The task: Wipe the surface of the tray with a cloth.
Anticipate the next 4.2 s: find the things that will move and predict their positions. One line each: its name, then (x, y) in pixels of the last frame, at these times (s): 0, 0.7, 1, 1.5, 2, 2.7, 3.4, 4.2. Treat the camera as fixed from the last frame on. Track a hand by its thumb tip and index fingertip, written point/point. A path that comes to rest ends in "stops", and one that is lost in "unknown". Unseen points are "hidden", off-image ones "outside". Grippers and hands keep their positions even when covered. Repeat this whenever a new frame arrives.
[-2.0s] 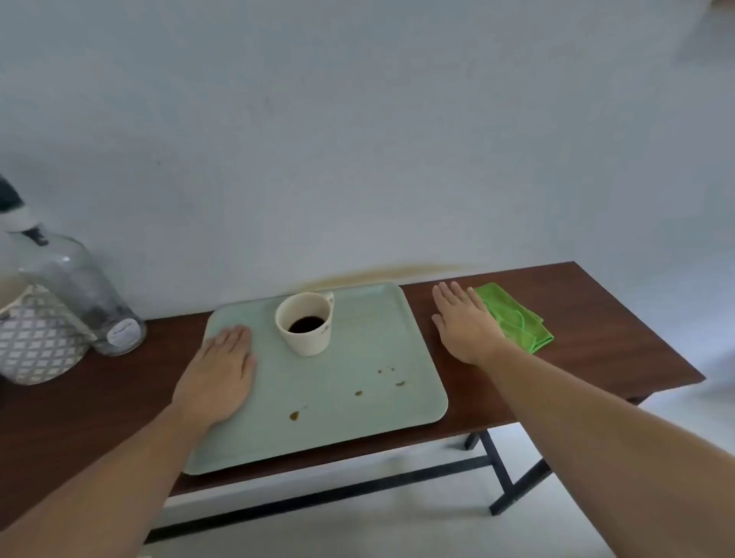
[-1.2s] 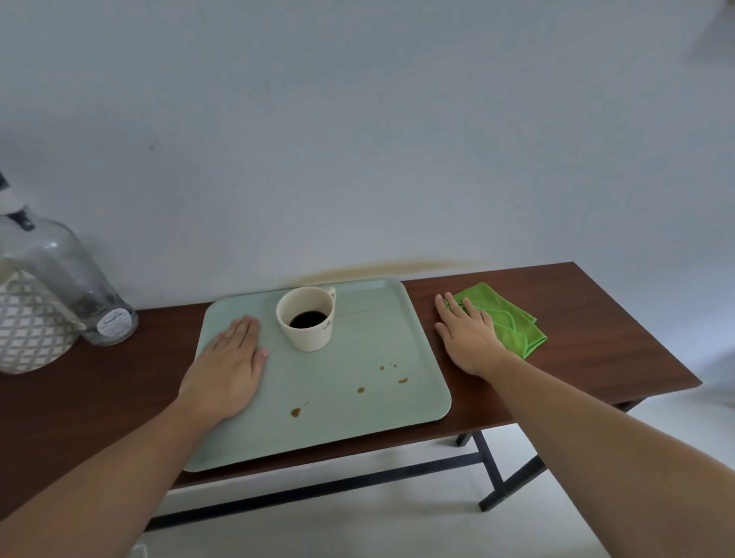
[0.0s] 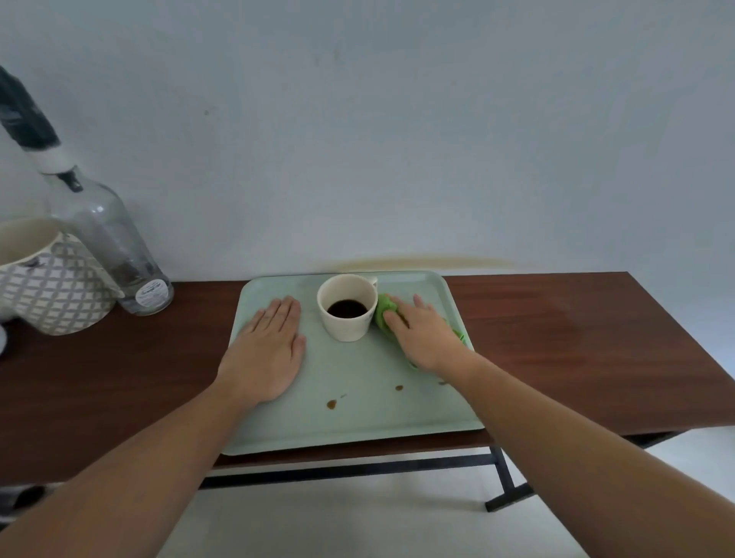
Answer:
green cloth: (396, 316) (336, 387) (411, 331) (331, 385) (407, 286) (413, 316) (456, 366) hidden
right hand: (387, 315)/(388, 310) (324, 412)/(314, 370) (404, 339)/(407, 305) (323, 417)/(304, 373) (384, 301)/(376, 275) (393, 334)/(393, 307) (466, 339)/(453, 344) unknown

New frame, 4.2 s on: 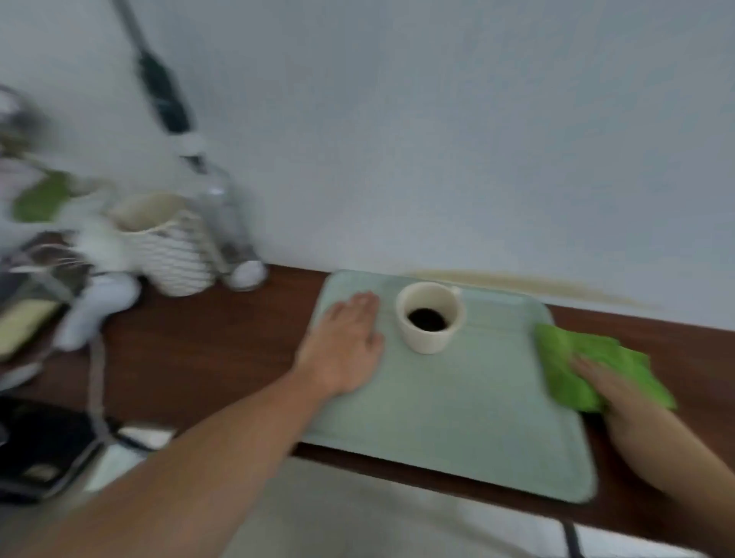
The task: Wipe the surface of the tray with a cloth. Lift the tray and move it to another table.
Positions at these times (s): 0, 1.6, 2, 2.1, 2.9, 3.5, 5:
pale green tray: (442, 377) (419, 394) (399, 396) (401, 397) (510, 444) outside hidden
cream coffee cup: (428, 318) (397, 328) (390, 329) (392, 330) (548, 357) outside hidden
left hand: (377, 333)/(370, 299) (275, 396)/(257, 400) (270, 406)/(253, 411) (272, 409)/(261, 406) (377, 419)/(366, 391) outside unknown

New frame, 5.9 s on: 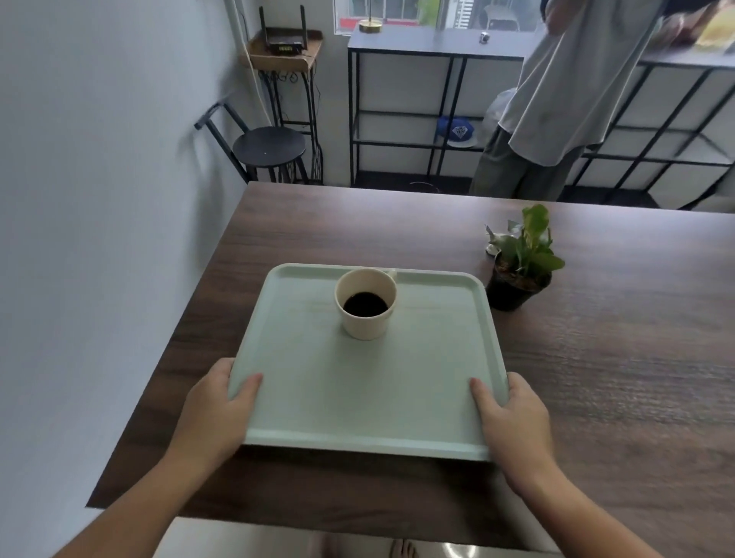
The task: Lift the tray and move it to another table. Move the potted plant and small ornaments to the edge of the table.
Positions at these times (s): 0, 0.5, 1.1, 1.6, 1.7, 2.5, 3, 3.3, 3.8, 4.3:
pale green tray: (372, 354) (354, 331) (359, 339) stops
cream coffee cup: (365, 303) (352, 284) (352, 284) (363, 296) (365, 299) (369, 310) stops
small potted plant: (521, 265) (521, 265) (521, 265) (521, 265) (521, 265) (521, 265) (524, 265) (523, 269) (435, 206) (317, 184)
small white figurine: (495, 243) (495, 243) (495, 243) (495, 243) (495, 243) (495, 243) (495, 248) (480, 248) (324, 207) (257, 211)
left hand: (257, 370)/(257, 370) (243, 349)/(236, 355) (318, 243)/(328, 248) (324, 256)/(356, 263) (329, 253)/(364, 265) (465, 229)/(459, 209) (487, 243)/(493, 242) (468, 245)/(473, 251) (314, 207)/(316, 205) (245, 211)/(249, 209)
right hand: (477, 379)/(481, 386) (447, 357)/(461, 359) (395, 244)/(377, 248) (398, 275)/(377, 283) (398, 286)/(380, 291) (490, 265)/(565, 269) (492, 267)/(533, 264) (490, 274)/(528, 268) (408, 218)/(437, 205) (298, 200)/(323, 181)

